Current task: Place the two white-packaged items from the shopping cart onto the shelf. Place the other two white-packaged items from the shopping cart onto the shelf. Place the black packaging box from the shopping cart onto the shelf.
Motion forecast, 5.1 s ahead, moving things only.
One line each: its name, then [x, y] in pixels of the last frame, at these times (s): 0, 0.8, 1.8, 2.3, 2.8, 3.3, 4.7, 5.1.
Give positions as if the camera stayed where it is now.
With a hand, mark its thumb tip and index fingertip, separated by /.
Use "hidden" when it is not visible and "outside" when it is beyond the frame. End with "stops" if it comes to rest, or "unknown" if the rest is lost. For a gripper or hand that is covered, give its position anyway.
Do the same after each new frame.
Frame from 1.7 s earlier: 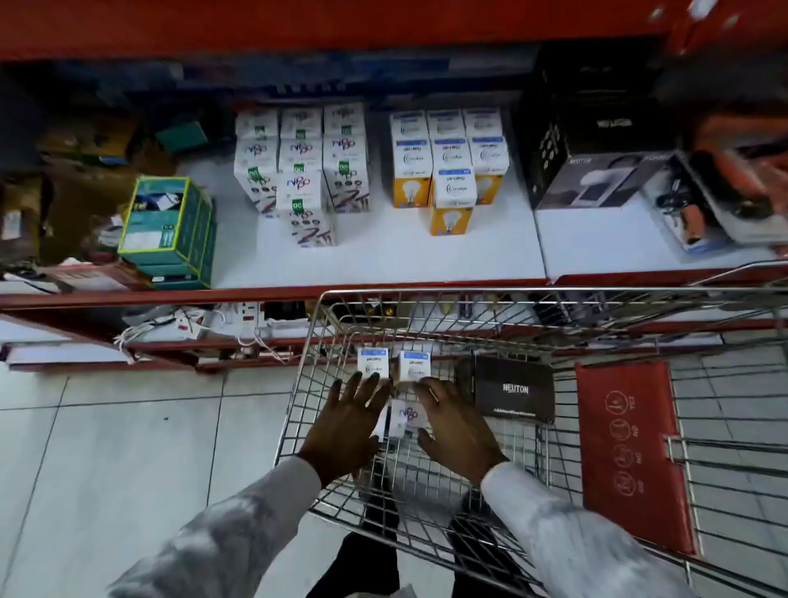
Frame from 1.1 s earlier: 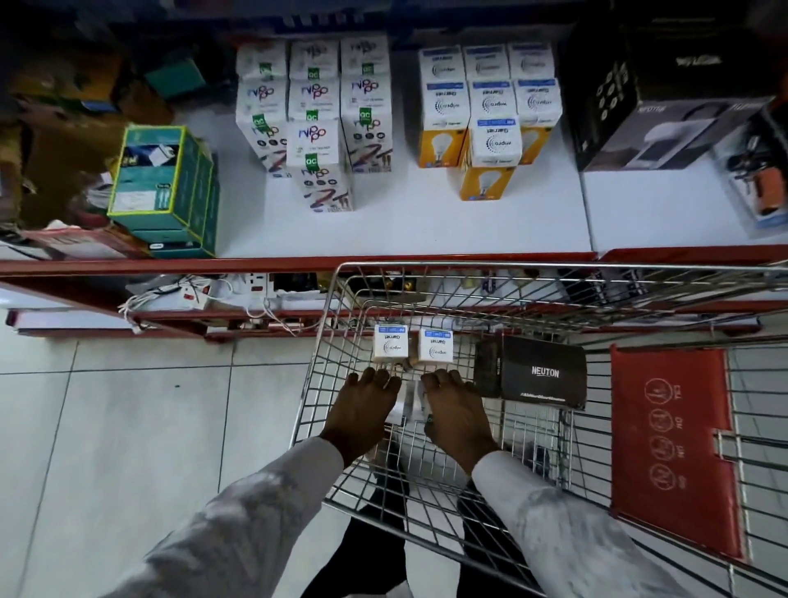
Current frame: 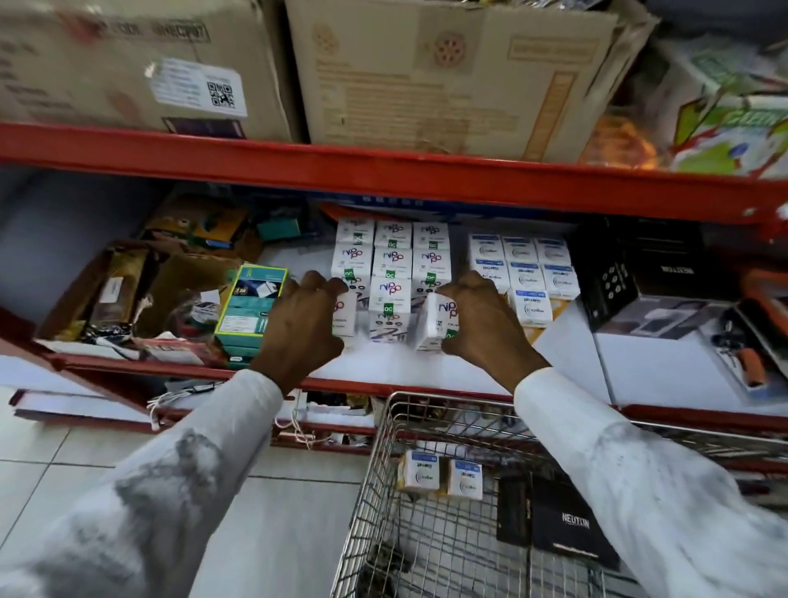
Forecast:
white and orange Wipro bulb box: [419, 472] [419, 472] [428, 468] [458, 466] [510, 354] [502, 315] [487, 316] [487, 316]
white and orange Wipro bulb box: [464, 480] [464, 480] [458, 479] [507, 474] [617, 377] [582, 319] [568, 319] [568, 319]
left hand: [336, 345]/[342, 286] [350, 326]/[359, 280] [423, 489]/[436, 445] [458, 491]/[464, 434] [529, 382]/[525, 320] [507, 335]/[516, 287] [588, 526]/[564, 472] [564, 506]/[550, 504]
right hand: [445, 351]/[440, 292] [435, 329]/[429, 279] [469, 510]/[464, 452] [519, 508]/[508, 450] [628, 412]/[620, 346] [600, 342]/[586, 306] [627, 534]/[636, 487] [622, 521]/[608, 531]

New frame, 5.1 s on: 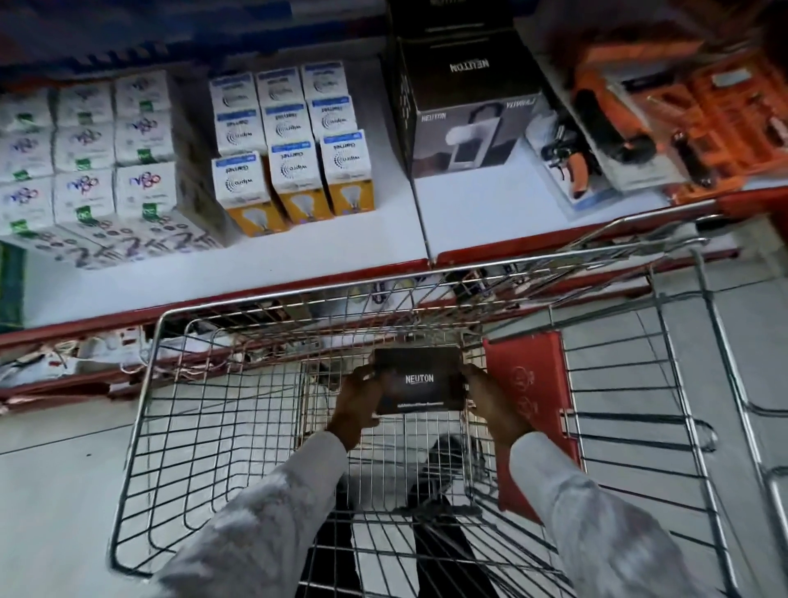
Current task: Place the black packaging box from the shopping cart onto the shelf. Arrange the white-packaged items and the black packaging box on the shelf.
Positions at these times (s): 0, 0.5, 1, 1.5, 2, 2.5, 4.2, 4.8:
black Neuton box: [419, 380] [417, 351] [480, 189] [489, 168] [482, 167] [479, 168] [505, 167] [505, 167]
left hand: [393, 372]/[388, 372] [358, 352]/[357, 334] [378, 212]/[361, 158] [449, 178]/[428, 142] [456, 180]/[427, 143] [458, 183]/[426, 151] [275, 242]/[240, 194] [239, 186]/[248, 189]
right hand: [457, 367]/[449, 379] [503, 321]/[478, 327] [602, 165]/[606, 132] [574, 150]/[569, 130] [555, 160]/[553, 136] [549, 158]/[549, 133] [340, 155]/[357, 165] [342, 159]/[351, 164]

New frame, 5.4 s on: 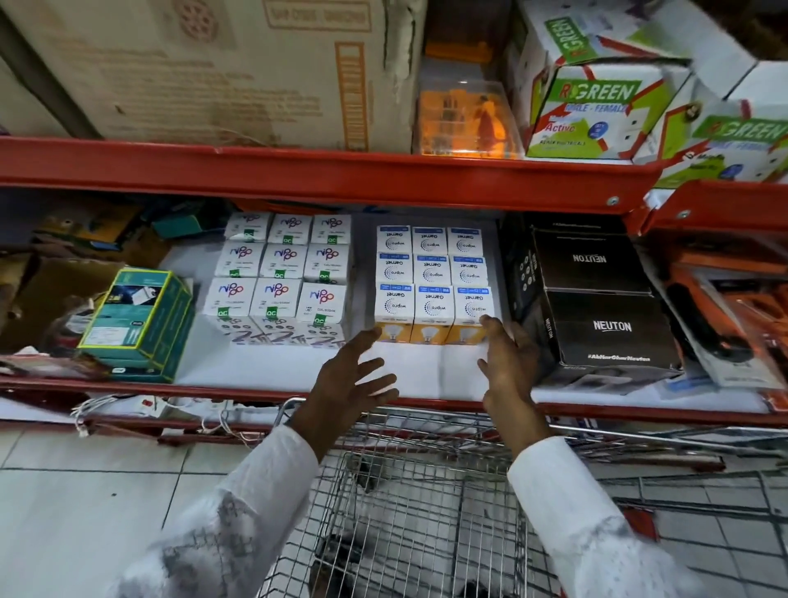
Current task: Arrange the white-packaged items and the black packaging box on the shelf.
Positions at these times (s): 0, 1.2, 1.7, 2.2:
white and orange Wipro bulb box: [473, 313] [450, 312] stops
left hand: [373, 336]/[382, 340] [224, 304]/[219, 305] stops
right hand: [482, 318]/[501, 321] [319, 316]/[343, 317] [319, 313]/[337, 312] [321, 311]/[336, 310]

